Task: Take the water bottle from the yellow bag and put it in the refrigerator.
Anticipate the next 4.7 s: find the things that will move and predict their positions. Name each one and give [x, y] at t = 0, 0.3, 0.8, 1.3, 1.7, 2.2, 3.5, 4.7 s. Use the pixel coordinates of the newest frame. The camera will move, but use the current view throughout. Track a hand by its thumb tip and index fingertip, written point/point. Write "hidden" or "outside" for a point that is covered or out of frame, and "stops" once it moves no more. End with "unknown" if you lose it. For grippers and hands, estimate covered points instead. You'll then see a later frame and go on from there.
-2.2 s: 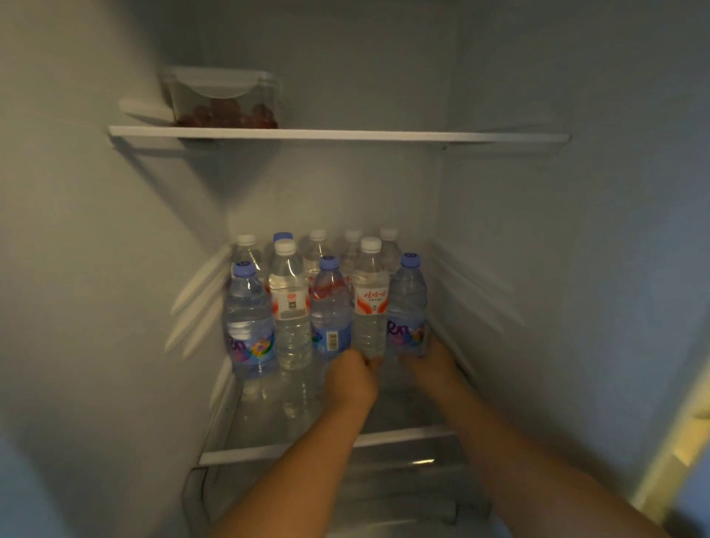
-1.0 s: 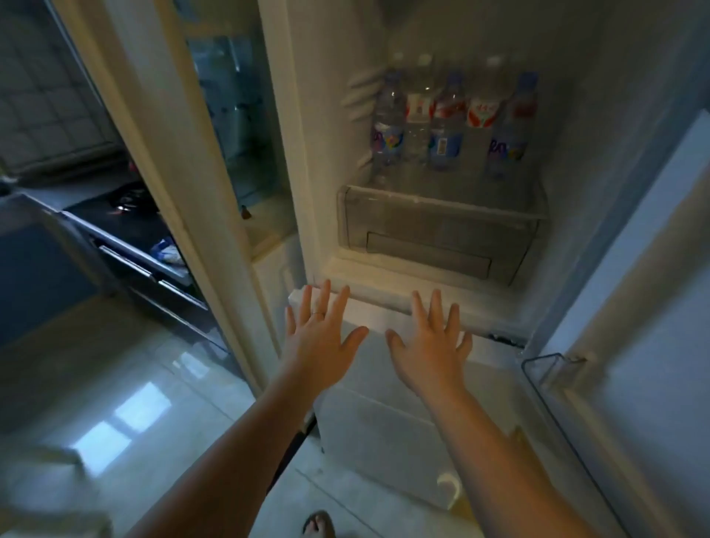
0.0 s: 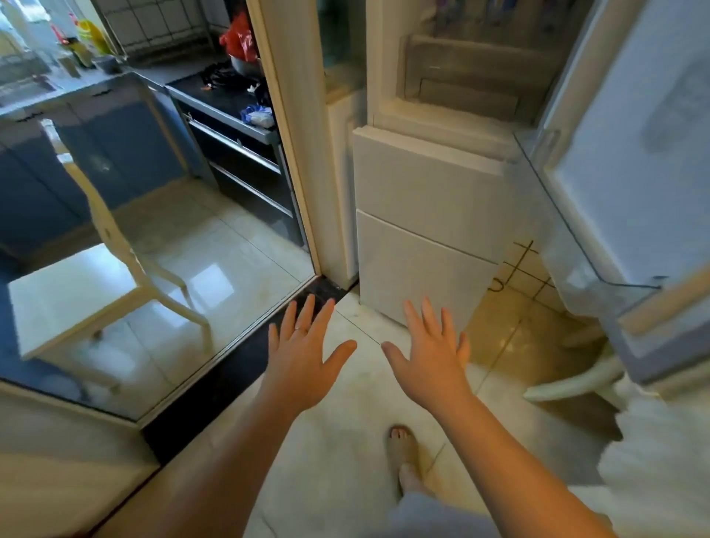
left hand: [351, 338]/[329, 296] [438, 431]/[410, 367] outside outside outside outside outside outside
right hand: [386, 335]/[408, 294] [470, 422]/[495, 373] outside outside outside outside outside outside

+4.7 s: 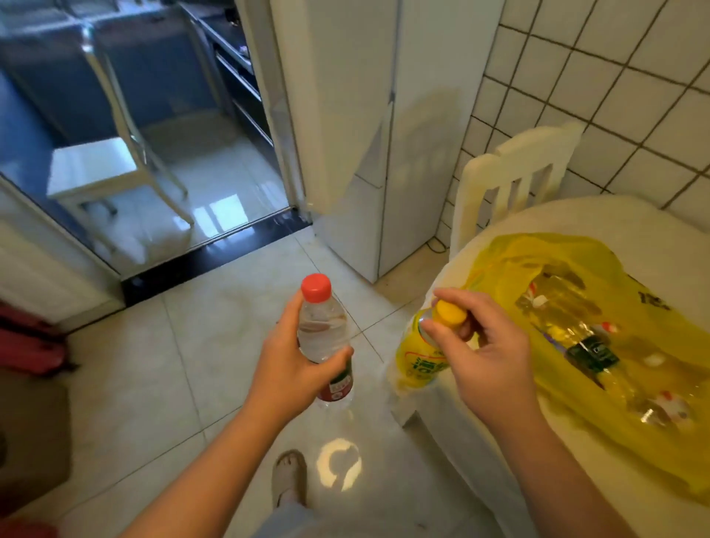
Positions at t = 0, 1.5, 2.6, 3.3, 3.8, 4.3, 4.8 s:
red-capped water bottle: [326, 342] [135, 96] outside outside outside stops
yellow drink bottle: [422, 351] [158, 78] outside outside outside stops
left hand: [350, 352]/[326, 296] [147, 99]/[131, 70] outside outside outside outside outside
right hand: [423, 327]/[433, 296] [159, 68]/[159, 53] outside outside outside outside outside

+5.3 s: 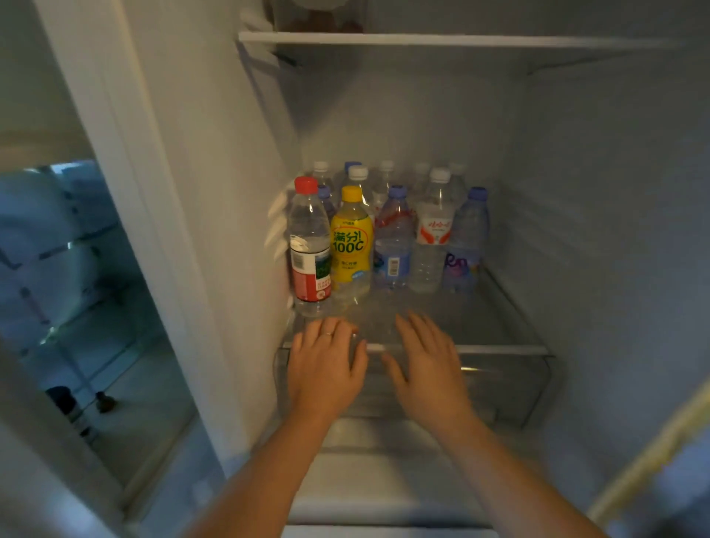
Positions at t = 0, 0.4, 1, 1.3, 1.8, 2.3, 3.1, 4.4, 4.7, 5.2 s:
left hand: [360, 342]/[352, 335] [369, 437]/[342, 380] outside outside unknown
right hand: [386, 357]/[400, 320] [400, 459]/[426, 402] outside outside unknown

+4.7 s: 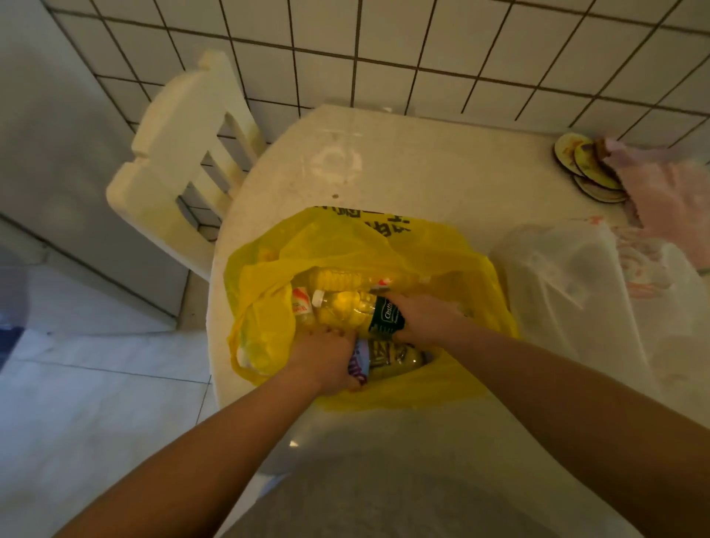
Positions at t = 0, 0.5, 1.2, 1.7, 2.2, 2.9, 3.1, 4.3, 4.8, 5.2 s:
green-label water bottle: [385, 315] [400, 299] [556, 405] outside outside outside outside outside outside outside
purple-capped water bottle with pink lettering: [368, 358] [375, 364] [400, 366] outside outside hidden hidden outside outside outside
left hand: [361, 381]/[352, 338] [370, 386]/[354, 345] [405, 398]/[376, 381] outside outside outside outside outside outside outside
right hand: [391, 339]/[381, 300] [400, 326]/[405, 287] [541, 423]/[474, 364] outside/[410, 487] outside outside outside outside outside outside

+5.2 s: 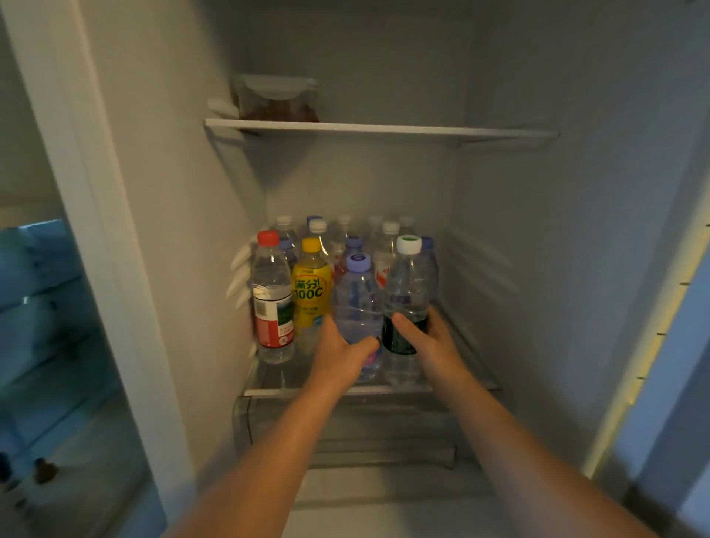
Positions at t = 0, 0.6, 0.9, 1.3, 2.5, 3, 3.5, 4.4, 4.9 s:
green-label water bottle: [406, 313] [404, 314] [396, 307] [388, 295] [393, 295] [393, 295] [393, 295] hidden hidden
purple-capped water bottle with pink lettering: [358, 316] [359, 321] [353, 315] [350, 304] [351, 303] [351, 303] [351, 303] hidden hidden
left hand: [381, 341]/[356, 313] [376, 375]/[348, 340] [356, 365]/[339, 363] [354, 347]/[347, 351] outside/[297, 529] unknown
right hand: [392, 315]/[396, 296] [394, 367]/[401, 329] [388, 365]/[389, 345] [380, 343]/[388, 332] outside/[410, 498] outside unknown

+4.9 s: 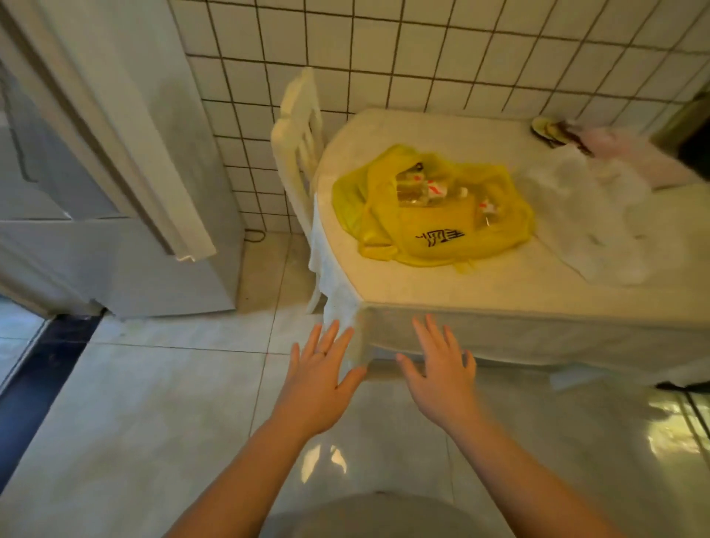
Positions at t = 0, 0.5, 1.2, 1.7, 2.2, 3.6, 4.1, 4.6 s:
blue-capped water bottle with colorful label: hidden hidden hidden [386, 182] [386, 182] [392, 174] [410, 220] [361, 357]
white-capped water bottle with red and white label: [425, 192] [425, 192] [425, 192] [425, 192] [425, 192] [445, 166] [487, 208] [435, 318]
yellow plastic bag: [430, 210] [430, 210] [430, 210] [431, 205] [414, 224] [401, 215] stops
left hand: [364, 361]/[349, 320] [449, 316]/[435, 284] [409, 185]/[383, 159] [367, 161]/[362, 154] [344, 189]/[324, 175] [404, 174]/[388, 174] [425, 216]/[411, 225] [370, 349]/[374, 360]
right hand: [399, 350]/[415, 312] [486, 320]/[498, 290] [427, 177]/[431, 144] [415, 146]/[409, 147] [389, 146]/[380, 132] [445, 181]/[453, 155] [491, 184]/[495, 177] [456, 297]/[460, 290]

